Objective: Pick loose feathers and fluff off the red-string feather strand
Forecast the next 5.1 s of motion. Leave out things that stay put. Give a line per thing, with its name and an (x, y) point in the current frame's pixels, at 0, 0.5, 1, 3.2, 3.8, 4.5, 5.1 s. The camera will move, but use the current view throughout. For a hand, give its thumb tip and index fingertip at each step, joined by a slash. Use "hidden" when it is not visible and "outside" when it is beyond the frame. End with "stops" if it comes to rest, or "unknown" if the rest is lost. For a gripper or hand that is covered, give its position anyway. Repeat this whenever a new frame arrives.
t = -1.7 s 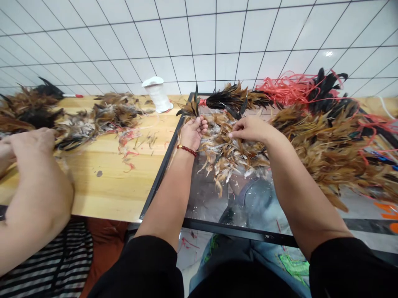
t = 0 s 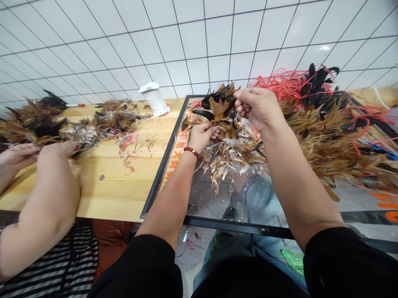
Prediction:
bunch of brown and black feathers: (216, 112) (194, 110) (193, 108) (206, 109) (211, 111) (217, 108) (194, 105)
left hand: (218, 126)/(219, 130) (207, 118)/(204, 123) (204, 116)/(205, 118) (217, 120)/(216, 123) (222, 121)/(220, 125) (223, 125)/(222, 129) (204, 115)/(205, 120)
right hand: (235, 95)/(234, 99) (233, 130)/(237, 131) (233, 104)/(238, 110) (232, 138)/(237, 135) (224, 111)/(233, 113) (230, 100)/(231, 102) (236, 147)/(231, 146)

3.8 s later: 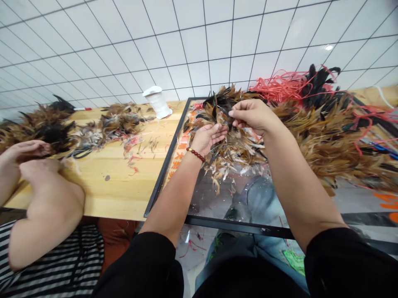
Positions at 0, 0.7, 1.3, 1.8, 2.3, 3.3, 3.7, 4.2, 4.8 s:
bunch of brown and black feathers: (212, 113) (217, 111) (195, 107) (211, 110) (193, 109) (207, 110) (196, 109) (185, 111) (180, 112)
left hand: (222, 123)/(221, 127) (224, 126)/(223, 130) (205, 117)/(206, 122) (219, 122)/(219, 125) (206, 115)/(206, 119) (219, 120)/(217, 124) (211, 116)/(209, 118) (199, 112)/(199, 117) (193, 111)/(194, 117)
right hand: (224, 113)/(234, 115) (230, 102)/(231, 104) (237, 148)/(232, 147) (219, 126)/(230, 125) (247, 144)/(251, 140) (226, 115)/(231, 112) (238, 139)/(232, 137) (227, 125)/(230, 122) (232, 132)/(231, 132)

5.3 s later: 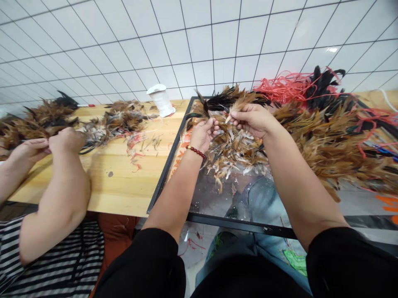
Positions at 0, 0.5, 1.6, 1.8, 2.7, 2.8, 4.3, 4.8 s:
bunch of brown and black feathers: (203, 110) (216, 111) (218, 110) (216, 115) (196, 110) (196, 110) (213, 109) (218, 112)
left hand: (214, 117)/(214, 120) (227, 123)/(225, 127) (227, 122)/(226, 126) (227, 125)/(225, 129) (210, 116)/(209, 120) (210, 117)/(209, 120) (226, 124)/(226, 125) (225, 124)/(226, 128)
right hand: (225, 115)/(230, 117) (224, 123)/(226, 123) (228, 118)/(228, 120) (224, 119)/(226, 123) (245, 134)/(240, 135) (247, 136)/(237, 136) (227, 119)/(231, 117) (225, 126)/(232, 127)

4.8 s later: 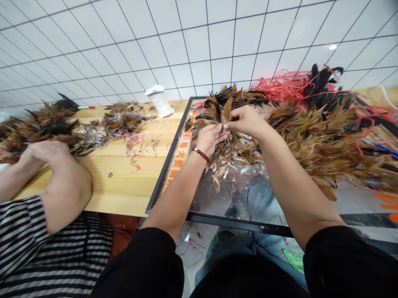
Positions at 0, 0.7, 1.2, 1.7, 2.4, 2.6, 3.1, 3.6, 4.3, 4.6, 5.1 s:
bunch of brown and black feathers: (215, 112) (221, 112) (237, 105) (224, 116) (211, 123) (210, 130) (207, 134) (202, 136) stops
piece of red string: hidden hidden hidden hidden hidden hidden hidden (258, 129) (259, 115) (262, 123) (258, 124)
left hand: (223, 124)/(223, 127) (230, 126)/(226, 132) (230, 126)/(226, 125) (217, 117)/(217, 122) (204, 117)/(204, 121) (201, 116)/(202, 120) (196, 118)/(197, 121) (195, 117)/(195, 121) (199, 118)/(198, 122) stops
right hand: (222, 126)/(230, 127) (226, 136)/(228, 130) (224, 112)/(231, 113) (216, 116)/(220, 120) (213, 126)/(214, 127) (220, 138)/(223, 141) (220, 164)/(216, 165) (265, 123)/(262, 127) (257, 107)/(262, 111) (269, 119)/(266, 117) (257, 120)/(258, 125)

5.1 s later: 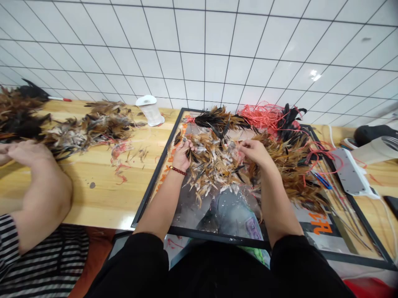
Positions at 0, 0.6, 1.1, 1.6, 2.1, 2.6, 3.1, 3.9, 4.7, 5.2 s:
bunch of brown and black feathers: (192, 154) (219, 152) (219, 150) (220, 156) (220, 155) (220, 150) (217, 154) (211, 146) (225, 158) (216, 151)
piece of red string: (239, 151) (236, 133) (229, 139) (231, 147) (230, 144) (229, 136) (228, 137) (231, 127) (235, 151) (224, 137)
left hand: (190, 139)/(189, 142) (235, 140)/(232, 143) (229, 140)/(225, 145) (226, 147)/(225, 154) (234, 149)/(228, 155) (233, 136)/(229, 144) (230, 136)/(226, 143) (220, 125)/(218, 130) (237, 154)/(233, 162) (222, 124)/(221, 131)
right hand: (238, 147)/(239, 151) (237, 128)/(236, 130) (235, 143)/(225, 131) (237, 144)/(233, 148) (232, 142)/(228, 147) (230, 133)/(228, 136) (228, 137)/(226, 142) (243, 135)/(238, 137) (239, 147)/(222, 142) (227, 143)/(222, 147)

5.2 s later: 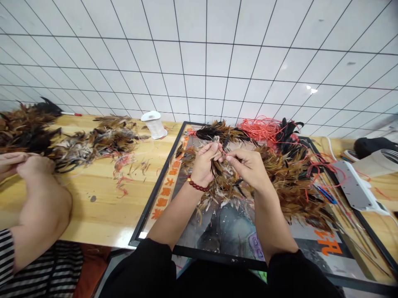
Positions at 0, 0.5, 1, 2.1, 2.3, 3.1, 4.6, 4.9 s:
bunch of brown and black feathers: (217, 166) (214, 162) (218, 164) (219, 166) (219, 165) (219, 164) (227, 167) hidden
piece of red string: (224, 153) (220, 151) (224, 150) (226, 150) (232, 144) (227, 150) (233, 152) (232, 150)
left hand: (222, 140)/(221, 147) (215, 138)/(215, 144) (220, 143)/(221, 147) (227, 146)/(225, 149) (226, 145)/(225, 149) (223, 144)/(223, 147) (233, 150)/(232, 156) unknown
right hand: (227, 158)/(222, 162) (227, 154)/(224, 156) (225, 154)/(225, 158) (229, 151)/(227, 158) (245, 145)/(238, 142) (233, 153)/(228, 156) (238, 151)/(231, 152) (240, 157)/(232, 135)

